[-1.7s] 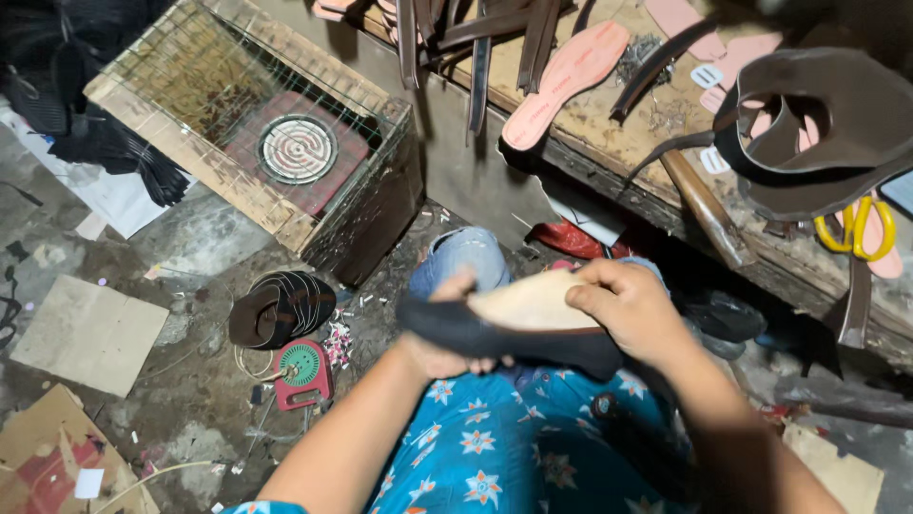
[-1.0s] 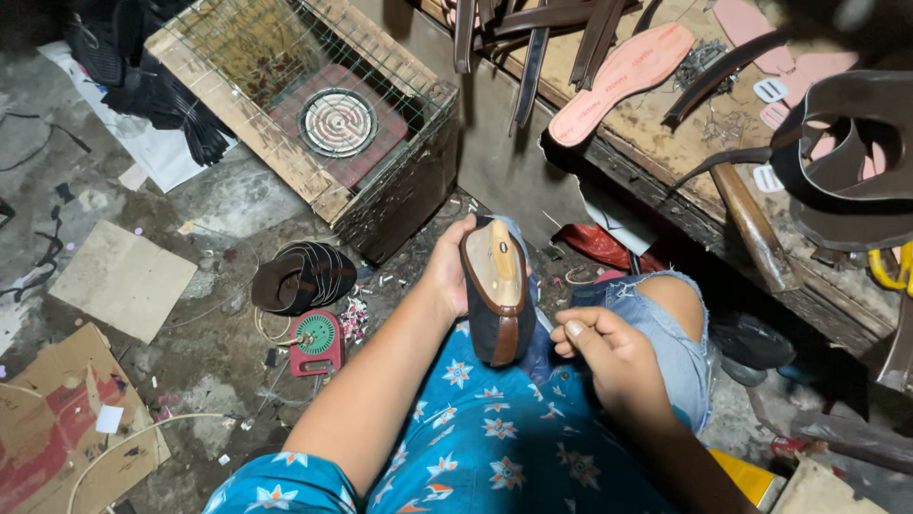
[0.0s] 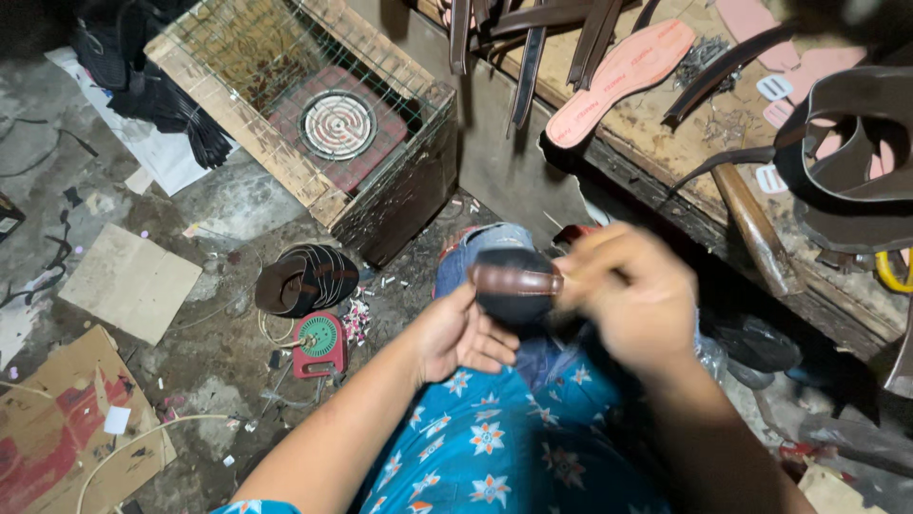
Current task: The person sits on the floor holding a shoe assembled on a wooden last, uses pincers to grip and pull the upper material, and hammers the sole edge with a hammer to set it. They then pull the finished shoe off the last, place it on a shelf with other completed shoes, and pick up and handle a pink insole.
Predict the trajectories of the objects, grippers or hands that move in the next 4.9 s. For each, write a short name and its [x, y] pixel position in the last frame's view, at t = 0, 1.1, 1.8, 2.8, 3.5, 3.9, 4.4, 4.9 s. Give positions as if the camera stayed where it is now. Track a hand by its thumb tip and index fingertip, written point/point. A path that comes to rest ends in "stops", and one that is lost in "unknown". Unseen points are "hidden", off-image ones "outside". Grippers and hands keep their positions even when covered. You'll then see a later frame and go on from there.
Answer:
black shoe on wooden last: [516, 286] [544, 293] [530, 287] [536, 288] [510, 272] [528, 311] [523, 361] [500, 358]
wooden-handled hammer: [749, 217] [749, 217] [613, 279] [650, 255] [742, 184] stops
left hand: [474, 268]/[521, 307] [457, 242]/[479, 245] [466, 235]/[491, 247] [466, 227]/[482, 245] [500, 261]/[474, 232] [542, 362]/[534, 252] [554, 405]/[534, 354] [475, 257]/[502, 281]
right hand: [550, 298]/[569, 275] [645, 243]/[660, 214] [613, 337]/[608, 333] [635, 302]/[643, 274] [626, 275]/[663, 218] [532, 313]/[526, 268] [497, 357]/[483, 293] [508, 398]/[497, 298]

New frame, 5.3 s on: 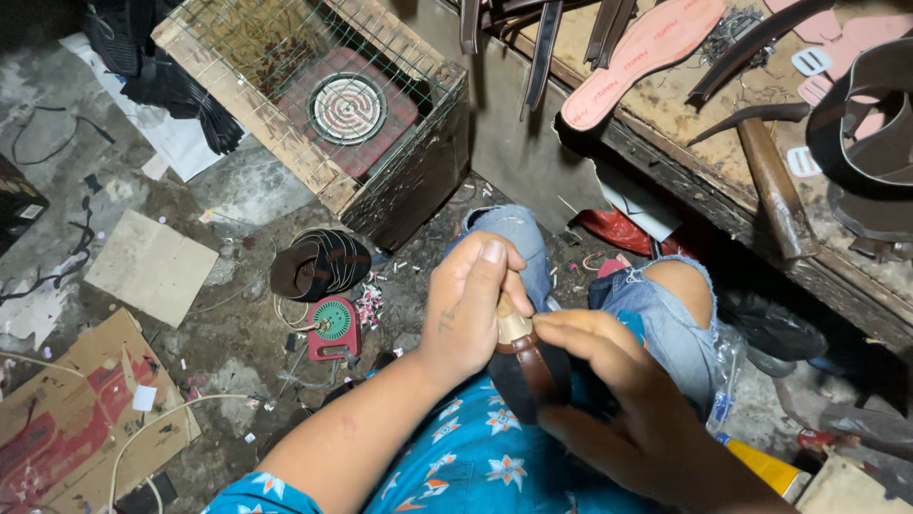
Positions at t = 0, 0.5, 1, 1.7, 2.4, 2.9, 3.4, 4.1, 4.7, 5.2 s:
black shoe on wooden last: [525, 360] [516, 340] [505, 308] [481, 302] [524, 300] [535, 312] [542, 318] [556, 354] [534, 311] [544, 327]
metal pincers with grey handles: hidden hidden hidden hidden [573, 329] [598, 364] [602, 373] [602, 440] [584, 373] [593, 393]
left hand: [493, 248]/[519, 268] [519, 243]/[524, 258] [483, 165]/[514, 207] [448, 190]/[469, 209] [551, 192]/[541, 225] [575, 217]/[557, 243] [589, 237]/[568, 263] [600, 306]/[577, 305] [580, 235]/[553, 253] [583, 272]/[563, 281]
right hand: [548, 418]/[538, 329] [502, 392]/[511, 340] [530, 325]/[560, 259] [648, 450]/[656, 412] [579, 347]/[540, 333] [607, 359]/[565, 371] [617, 384]/[557, 381] [624, 449]/[593, 448] [600, 385]/[543, 354] [603, 392]/[559, 400]

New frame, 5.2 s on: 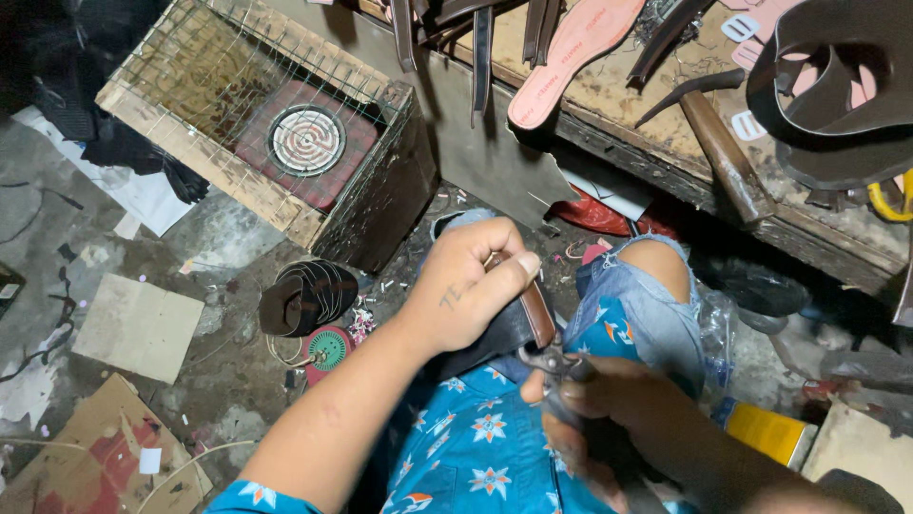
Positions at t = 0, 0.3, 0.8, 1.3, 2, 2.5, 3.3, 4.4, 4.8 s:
black shoe on wooden last: [506, 326] [498, 312] [499, 304] [539, 349] [480, 289] [480, 263] [458, 242] [477, 298] [502, 300]
metal pincers with grey handles: [565, 383] [573, 358] [567, 359] [596, 406] [561, 339] [524, 309] [491, 296] [559, 310] [532, 218]
left hand: [534, 267]/[519, 278] [532, 236]/[516, 257] [532, 226]/[516, 249] [569, 307]/[545, 310] [460, 151]/[469, 179] [483, 165]/[494, 194] [427, 174]/[448, 186] [417, 193]/[434, 205] [457, 194]/[474, 211]
right hand: [572, 380]/[535, 394] [572, 362]/[524, 349] [580, 349]/[522, 347] [600, 425]/[589, 434] [559, 369]/[517, 330] [541, 311]/[474, 298] [474, 316]/[461, 306] [560, 345]/[543, 311] [554, 230]/[546, 218]

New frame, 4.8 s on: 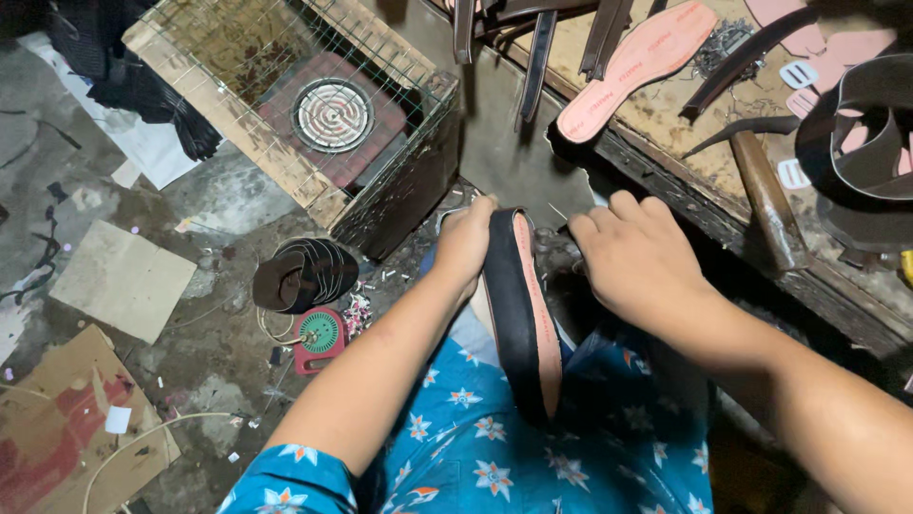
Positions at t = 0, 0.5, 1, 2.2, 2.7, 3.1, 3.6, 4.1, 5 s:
black shoe on wooden last: [522, 311] [518, 314] [526, 320] [542, 307] [573, 314] [555, 327] [450, 332] [524, 340] [526, 350]
metal pincers with grey handles: [573, 236] [548, 217] [539, 221] [726, 333] [745, 303] [717, 324] [631, 377] [608, 299] [553, 278]
left hand: [492, 197]/[506, 217] [487, 204]/[497, 229] [484, 218]/[495, 243] [363, 265]/[395, 247] [386, 316]/[438, 274] [381, 331]/[430, 297] [320, 183]/[391, 220] [500, 162]/[522, 213] [522, 168]/[546, 214]
right hand: [595, 252]/[587, 238] [564, 221]/[563, 191] [555, 217]/[564, 209] [728, 330]/[687, 310] [735, 310]/[706, 312] [697, 328]/[676, 310] [615, 408]/[599, 371] [576, 308]/[570, 281] [537, 286]/[531, 235]

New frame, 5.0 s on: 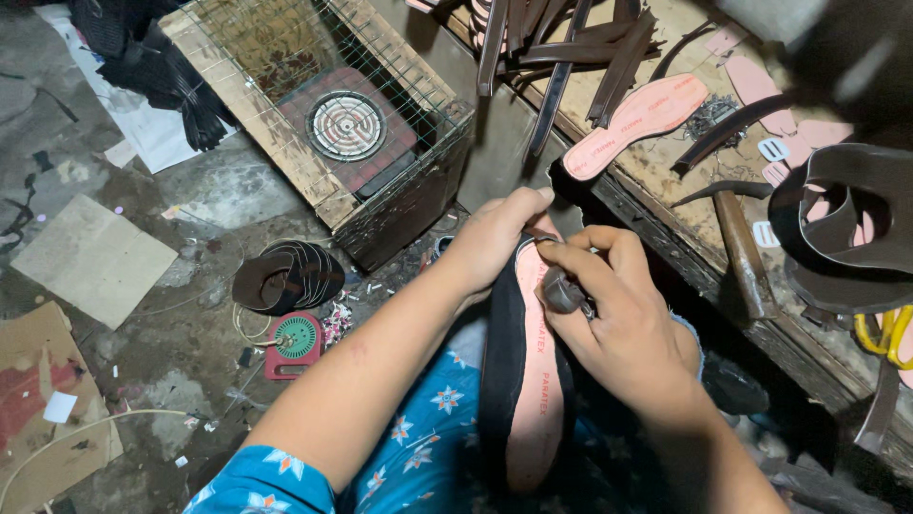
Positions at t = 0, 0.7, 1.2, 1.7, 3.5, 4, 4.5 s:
black shoe on wooden last: [525, 360] [513, 325] [273, 264] [266, 312] [323, 142] [323, 140] [245, 276]
metal pincers with grey handles: [565, 291] [578, 354] [639, 366] [516, 322] hidden hidden hidden
left hand: [542, 193]/[557, 237] [467, 326]/[513, 303] [251, 263]/[308, 254] [288, 294]/[279, 293] [310, 166]/[284, 174] [299, 159]/[283, 169] [260, 288]/[247, 268]
right hand: [548, 297]/[551, 249] [535, 387]/[523, 356] [617, 375]/[624, 354] [504, 339]/[500, 322] unknown

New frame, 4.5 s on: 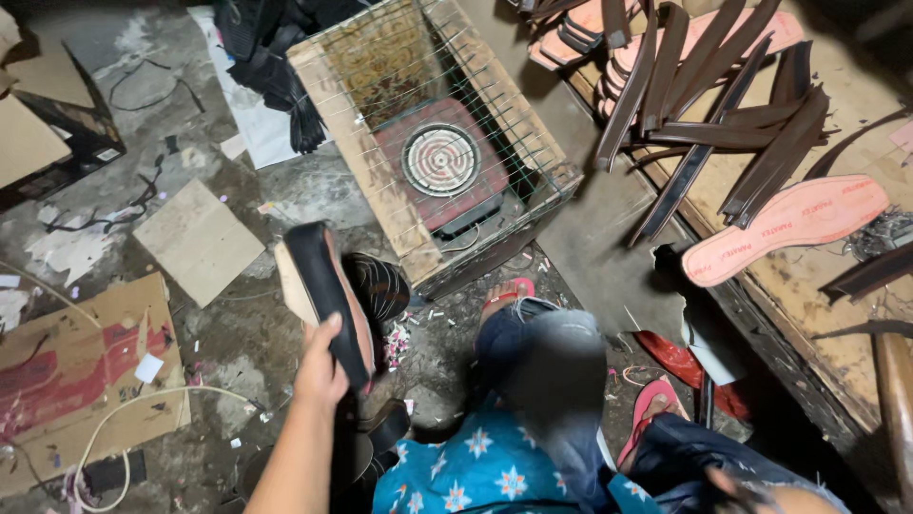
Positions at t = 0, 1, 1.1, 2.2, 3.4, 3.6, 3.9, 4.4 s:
black shoe on wooden last: [325, 300] [585, 421] [615, 442] [609, 385] [617, 387] [619, 391] [589, 393] [615, 460]
metal pincers with grey handles: hidden [645, 458] [636, 503] [671, 417] [675, 402] [677, 412] [654, 485] outside
left hand: [337, 316]/[329, 289] [614, 366]/[608, 369] [642, 396]/[625, 399] [636, 296]/[612, 317] [653, 288]/[618, 314] [652, 298]/[616, 320] [596, 303]/[583, 328] [628, 408]/[602, 409]
right hand: [671, 501]/[703, 476] [610, 481]/[607, 447] outside/[605, 486] [652, 441]/[678, 388] [672, 415]/[701, 402] [662, 430]/[687, 396] [642, 499]/[605, 459] outside

